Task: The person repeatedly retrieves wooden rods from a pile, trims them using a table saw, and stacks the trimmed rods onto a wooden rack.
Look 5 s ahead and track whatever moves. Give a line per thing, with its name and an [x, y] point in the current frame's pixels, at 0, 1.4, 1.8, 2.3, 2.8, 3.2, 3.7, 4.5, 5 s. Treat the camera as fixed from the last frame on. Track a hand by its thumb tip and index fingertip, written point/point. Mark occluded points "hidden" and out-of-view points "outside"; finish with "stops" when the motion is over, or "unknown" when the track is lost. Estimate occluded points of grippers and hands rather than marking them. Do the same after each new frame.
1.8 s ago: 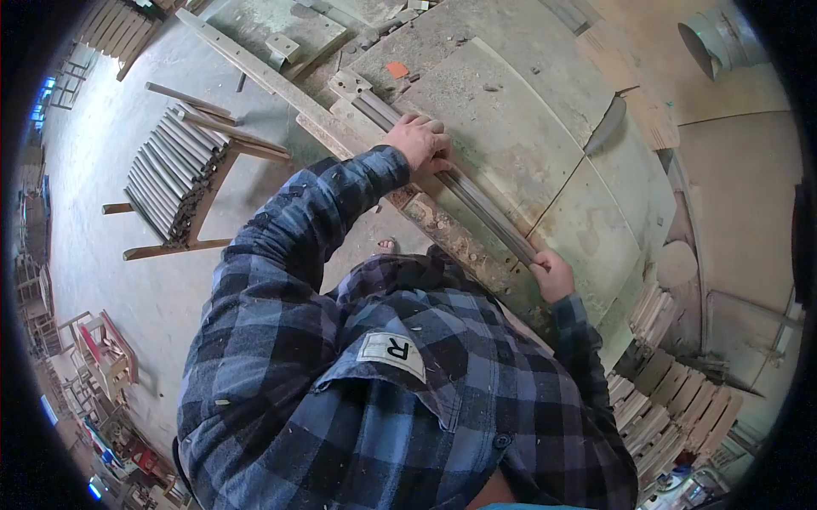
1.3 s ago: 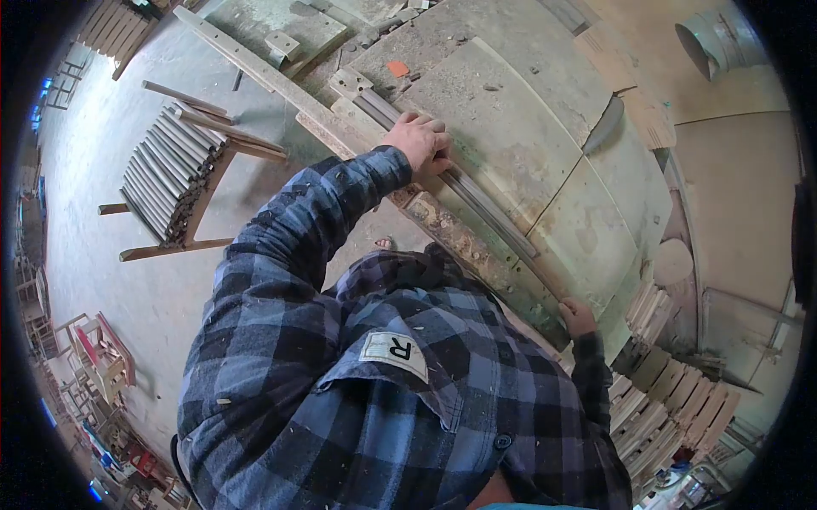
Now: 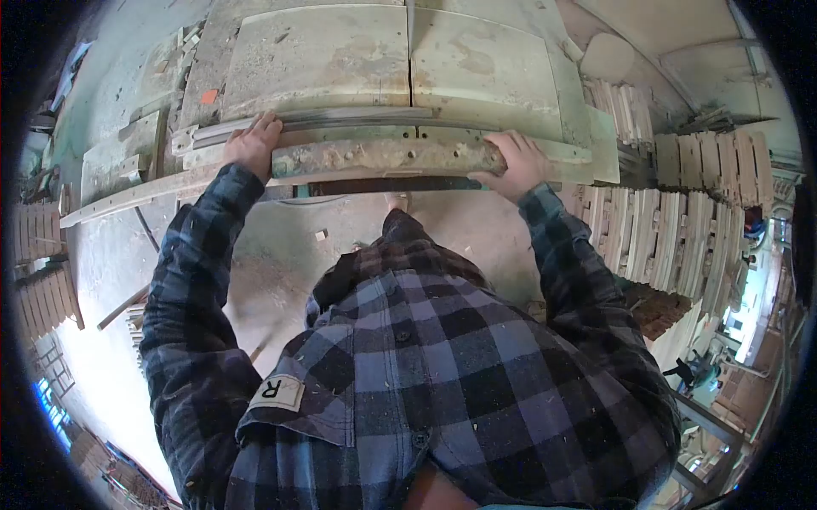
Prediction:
first pair of wooden rods: [313, 119] [299, 115] [298, 116] [304, 137] [281, 118] [187, 181] [150, 267] [180, 355] [145, 385]
table saw sled with wooden fence: [396, 96] [401, 102] [404, 97] [399, 90] [359, 83] stops
pair of short rod offcuts: hidden hidden [449, 91] [449, 91] [443, 124] hidden hidden hidden hidden
left hand: [267, 144]/[276, 126] [266, 138]/[277, 117] [263, 146]/[275, 128] [285, 136]/[284, 110] [241, 130]/[236, 114] [180, 237]/[179, 228] [157, 296]/[161, 282] [204, 351]/[207, 355] [157, 384]/[160, 396]
right hand: [475, 175]/[488, 137] [474, 167]/[489, 131] [475, 173]/[490, 138] [482, 105]/[477, 76] [434, 103]/[423, 91] unknown

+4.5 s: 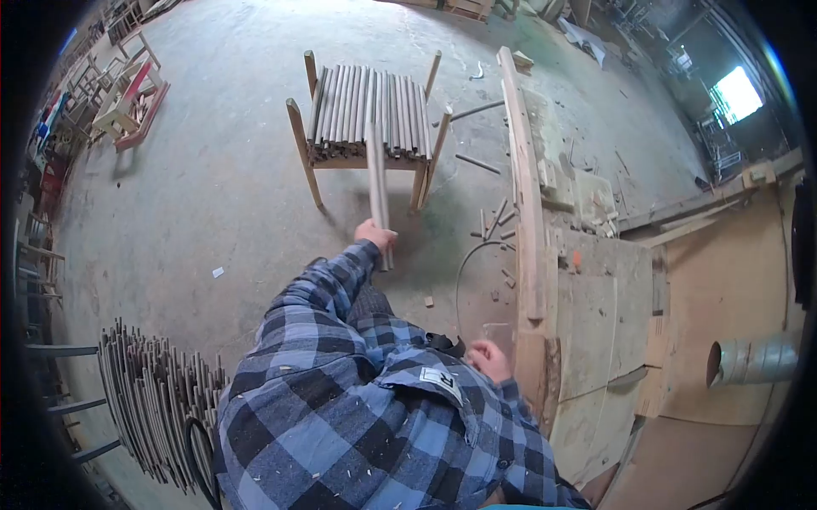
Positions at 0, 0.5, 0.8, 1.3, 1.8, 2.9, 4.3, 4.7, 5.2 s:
first pair of wooden rods: [378, 185] [322, 91] [320, 96] [320, 102] hidden hidden hidden hidden hidden
second pair of wooden rods: hidden hidden hidden hidden hidden [246, 442] [235, 405] [292, 430] [362, 395]
left hand: [396, 234]/[388, 231] [327, 116]/[312, 110] [322, 131]/[310, 118] [344, 213]/[340, 217] [334, 225]/[339, 221] [335, 340]/[343, 337] [233, 432]/[239, 431] [308, 449]/[315, 446] [426, 358]/[418, 355]
right hand: [471, 353]/[471, 346] [467, 263]/[469, 262] [448, 239]/[450, 237] [449, 260]/[452, 261] [384, 373]/[388, 375] [251, 411]/[241, 412] [153, 308]/[154, 311] [196, 401]/[200, 398] [296, 447]/[300, 438]

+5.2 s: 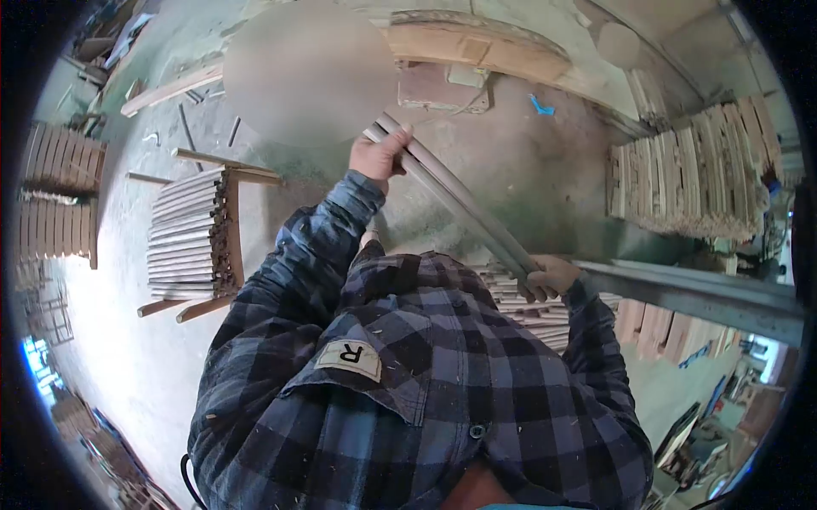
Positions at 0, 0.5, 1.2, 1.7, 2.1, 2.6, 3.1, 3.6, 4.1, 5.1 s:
second pair of wooden rods: [457, 201] [352, 77] [493, 9] [521, 42] [534, 35] [533, 48] [533, 46] [536, 43] [535, 47] [543, 49]
left hand: [407, 128]/[404, 138] [234, 38]/[243, 29] outside [453, 23]/[443, 19] [462, 28]/[458, 24] [458, 8]/[446, 2] [455, 27]/[439, 11] [455, 30]/[433, 13] [454, 36]/[431, 15] [457, 18]/[435, 10]
right hand: [530, 281]/[520, 278] [498, 164]/[497, 167] [587, 46]/[579, 33] [592, 64]/[581, 51] [561, 57]/[547, 38] [558, 59]/[546, 48] [556, 57]/[544, 47] [557, 70]/[542, 42] [555, 76]/[541, 44] [552, 60]/[544, 49]

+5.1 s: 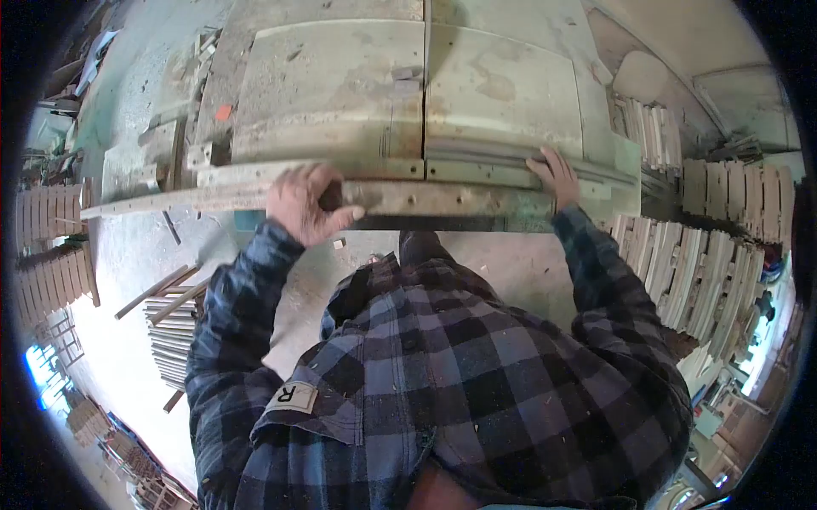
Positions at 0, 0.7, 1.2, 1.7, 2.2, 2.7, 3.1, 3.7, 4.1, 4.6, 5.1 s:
second pair of wooden rods: [530, 162] [531, 155] [518, 170] [392, 143] [318, 140] [325, 141] [325, 142] [336, 143] [326, 142] [338, 141] [356, 136]
pair of tiny rod end stubs: [407, 79] [402, 67] [359, 33] hidden hidden hidden hidden hidden hidden hidden hidden
left hand: [360, 212]/[332, 178] [392, 79]/[395, 67] [368, 48]/[356, 20] [367, 127]/[368, 118] [284, 145]/[281, 139] [283, 144]/[280, 137] [282, 144]/[279, 137] [280, 144]/[279, 138] [276, 144]/[276, 137] [276, 180]/[273, 148] [275, 159]/[282, 144]
right hand: [540, 178]/[531, 163] [539, 176]/[531, 155] [600, 177]/[591, 158] [495, 158]/[483, 144] [407, 144]/[390, 121] [448, 149]/[447, 130] [467, 151]/[467, 138] [507, 167]/[508, 158] [493, 156]/[493, 146] [502, 162]/[509, 136] [499, 206]/[507, 165]

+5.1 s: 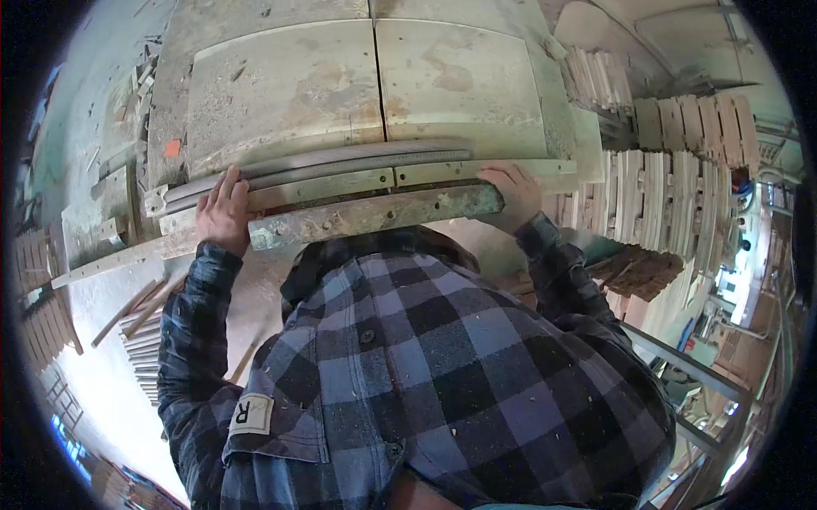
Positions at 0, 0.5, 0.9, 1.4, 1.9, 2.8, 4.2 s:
second pair of wooden rods: [319, 161] [315, 162] [316, 160] [318, 164] [283, 175] [272, 175] [166, 369]
table saw sled with wooden fence: [373, 127] [372, 128] [371, 120] [372, 122] [371, 122] [284, 26] [284, 26]
pair of short rod offcuts: hidden hidden hidden hidden [441, 177] [415, 92] hidden
left hand: [238, 202]/[242, 184] [242, 215]/[247, 194] [245, 209]/[248, 200] [245, 204]/[246, 195] [245, 212]/[249, 198] [231, 197]/[221, 181] [206, 376]/[202, 372]
right hand: [476, 213]/[482, 172] [476, 213]/[487, 175] [475, 214]/[488, 173] [475, 217]/[489, 179] [473, 222]/[489, 183] [447, 102]/[439, 73] [260, 185]/[259, 161]

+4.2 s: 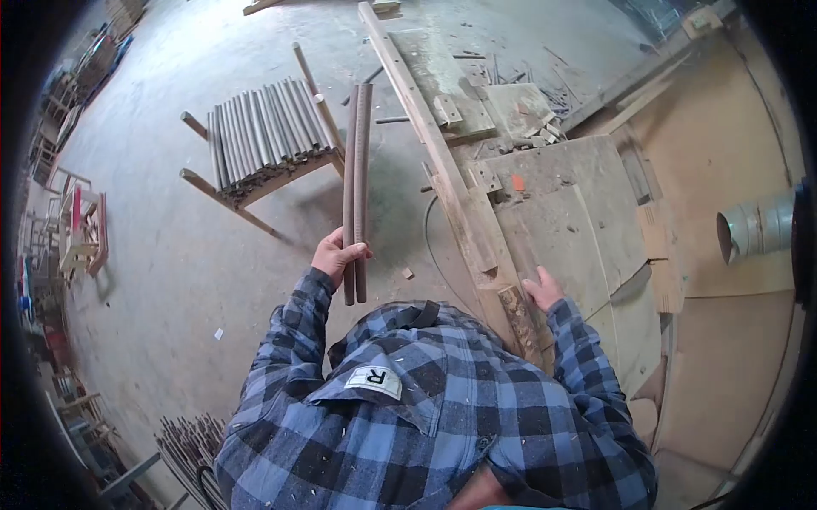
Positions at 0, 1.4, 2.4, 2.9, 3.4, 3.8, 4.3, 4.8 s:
second pair of wooden rods: [357, 191] [338, 227] [284, 94] [305, 105] [309, 108] [309, 108] hidden hidden
left hand: [365, 246]/[360, 237] [322, 286]/[312, 274] [249, 173]/[248, 174] [262, 233]/[262, 237] [251, 141]/[252, 139] [122, 44]/[136, 36] unknown
right hand: [525, 280]/[532, 270] [398, 169]/[399, 161] [288, 130]/[295, 133] [318, 141]/[321, 143] [348, 168]/[350, 168] [369, 223]/[372, 220] [377, 309]/[381, 307] [453, 410]/[464, 401]

